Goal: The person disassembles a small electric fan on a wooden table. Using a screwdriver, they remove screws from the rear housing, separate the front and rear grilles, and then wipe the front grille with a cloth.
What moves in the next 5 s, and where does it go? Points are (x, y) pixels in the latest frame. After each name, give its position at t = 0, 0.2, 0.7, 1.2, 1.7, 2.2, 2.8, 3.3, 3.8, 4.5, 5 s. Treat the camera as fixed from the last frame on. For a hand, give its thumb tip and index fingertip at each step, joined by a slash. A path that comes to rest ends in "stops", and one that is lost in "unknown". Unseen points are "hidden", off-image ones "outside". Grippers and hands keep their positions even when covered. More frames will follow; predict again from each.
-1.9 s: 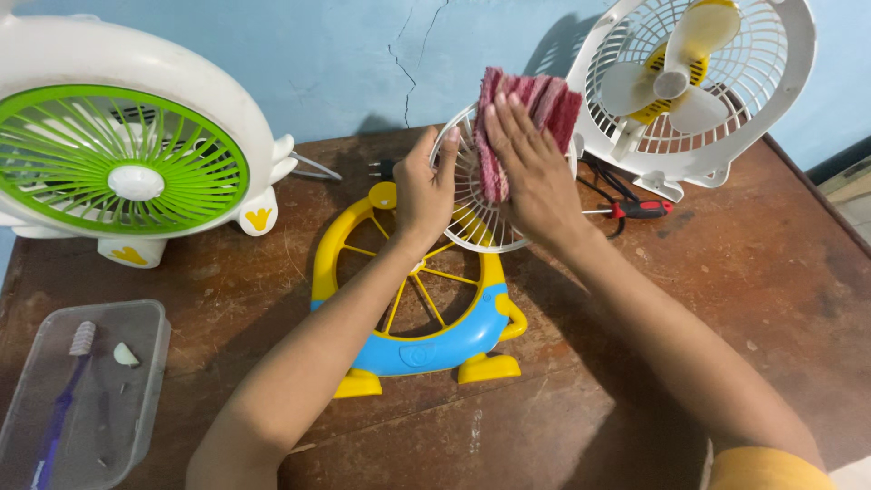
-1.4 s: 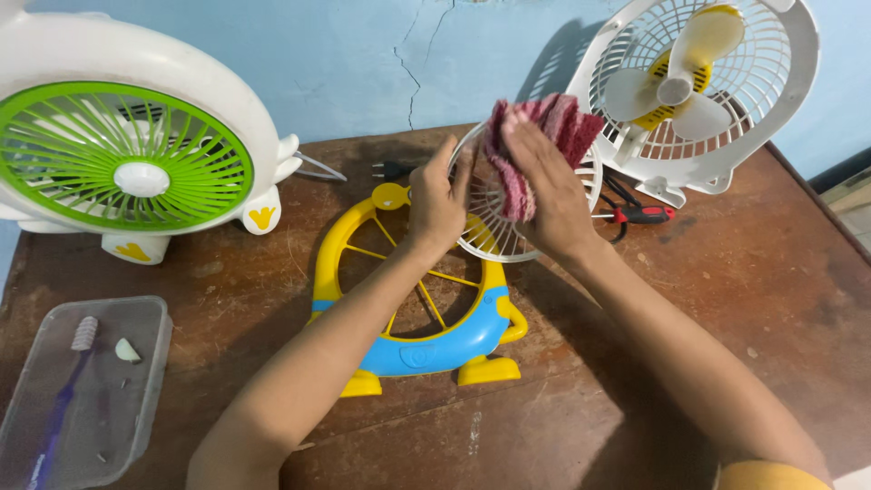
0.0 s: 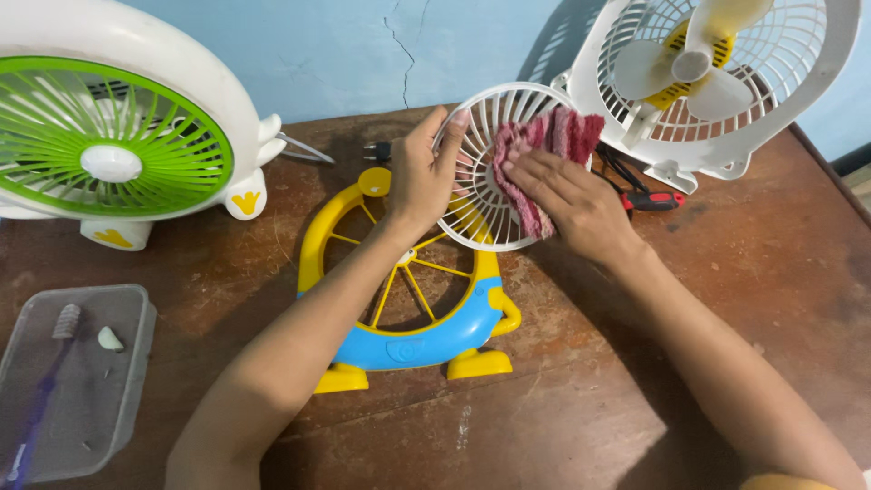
round white fan grille: (512, 167) (509, 165) (505, 161) (506, 159) (504, 172) (526, 123) (521, 98) (504, 136) (490, 127) (469, 112) (485, 121)
pink and red striped cloth: (547, 163) (556, 121) (548, 118) (538, 128) (534, 136) (618, 104) (600, 126) (589, 129) (557, 128) (519, 142) (520, 176)
left hand: (464, 117)/(468, 134) (464, 120)/(469, 130) (458, 118)/(467, 130) (457, 116)/(458, 131) (478, 120)/(466, 138) (499, 149)/(497, 129) (503, 153)/(525, 120) (459, 111)/(444, 111) (453, 113)/(431, 123) (424, 100)/(411, 110) (443, 109)/(424, 120)
right hand: (540, 201)/(510, 161) (556, 167)/(530, 111) (526, 153)/(511, 104) (508, 170)/(496, 119) (528, 146)/(541, 73) (606, 94)/(609, 71) (582, 115)/(574, 102) (590, 118)/(572, 104) (524, 169)/(533, 107) (518, 225)/(518, 140) (532, 171)/(552, 154)

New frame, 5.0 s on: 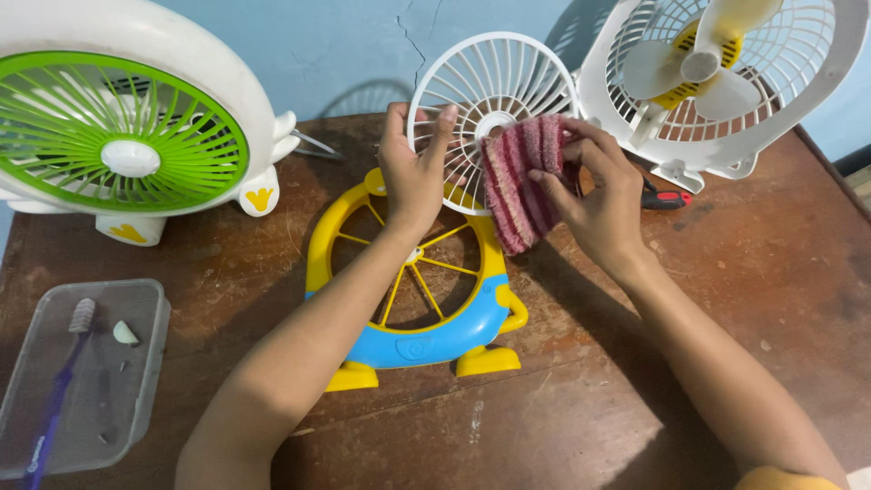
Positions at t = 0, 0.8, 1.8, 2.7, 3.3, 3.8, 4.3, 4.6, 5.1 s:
round white fan grille: (493, 124) (498, 126) (504, 140) (503, 142) (516, 146) (512, 155) (511, 147) (497, 128) (498, 135)
pink and red striped cloth: (527, 178) (553, 322) (639, 189) (553, 130) (562, 111) (570, 108) (583, 102) (542, 151) (556, 105)
left hand: (452, 111)/(432, 122) (457, 113)/(435, 123) (463, 126)/(443, 132) (464, 118)/(454, 130) (492, 135)/(482, 137) (486, 130)/(480, 139) (475, 125)/(472, 134) (456, 110)/(454, 119) (456, 113)/(457, 125)
right hand: (539, 174)/(559, 157) (591, 383)/(556, 369) (633, 206)/(658, 202) (518, 165)/(519, 117) (525, 127)/(541, 79) (563, 127)/(563, 93) (573, 119)/(581, 82) (517, 193)/(507, 150) (551, 136)/(563, 78)

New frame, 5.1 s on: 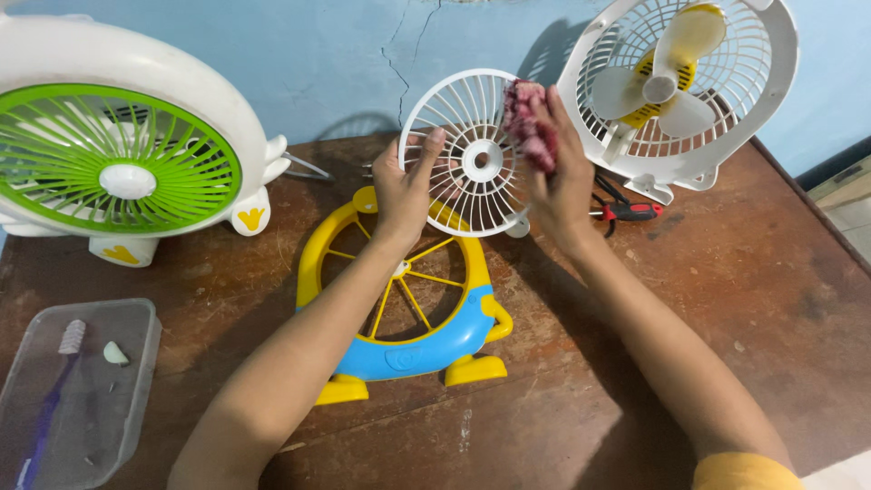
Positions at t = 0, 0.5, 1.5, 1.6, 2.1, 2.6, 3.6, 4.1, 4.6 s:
round white fan grille: (479, 154) (482, 153) (478, 152) (471, 146) (475, 149) (476, 152) (473, 144) (504, 165) (489, 164)
pink and red striped cloth: (531, 125) (524, 135) (528, 152) (512, 174) (537, 171) (535, 192) (532, 202) (530, 156) (529, 163)
left hand: (439, 134)/(440, 145) (438, 137)/(442, 145) (436, 135)/(436, 145) (430, 127)/(431, 139) (428, 132)/(433, 143) (430, 128)/(434, 138) (423, 126)/(429, 141) (474, 151)/(466, 157) (451, 141)/(456, 148)
right hand: (528, 153)/(536, 101) (523, 155)/(524, 107) (517, 176)/(514, 126) (480, 207)/(479, 164) (511, 194)/(510, 160) (500, 237)/(498, 191) (509, 213)/(485, 190) (508, 165)/(515, 134) (502, 205)/(490, 157)

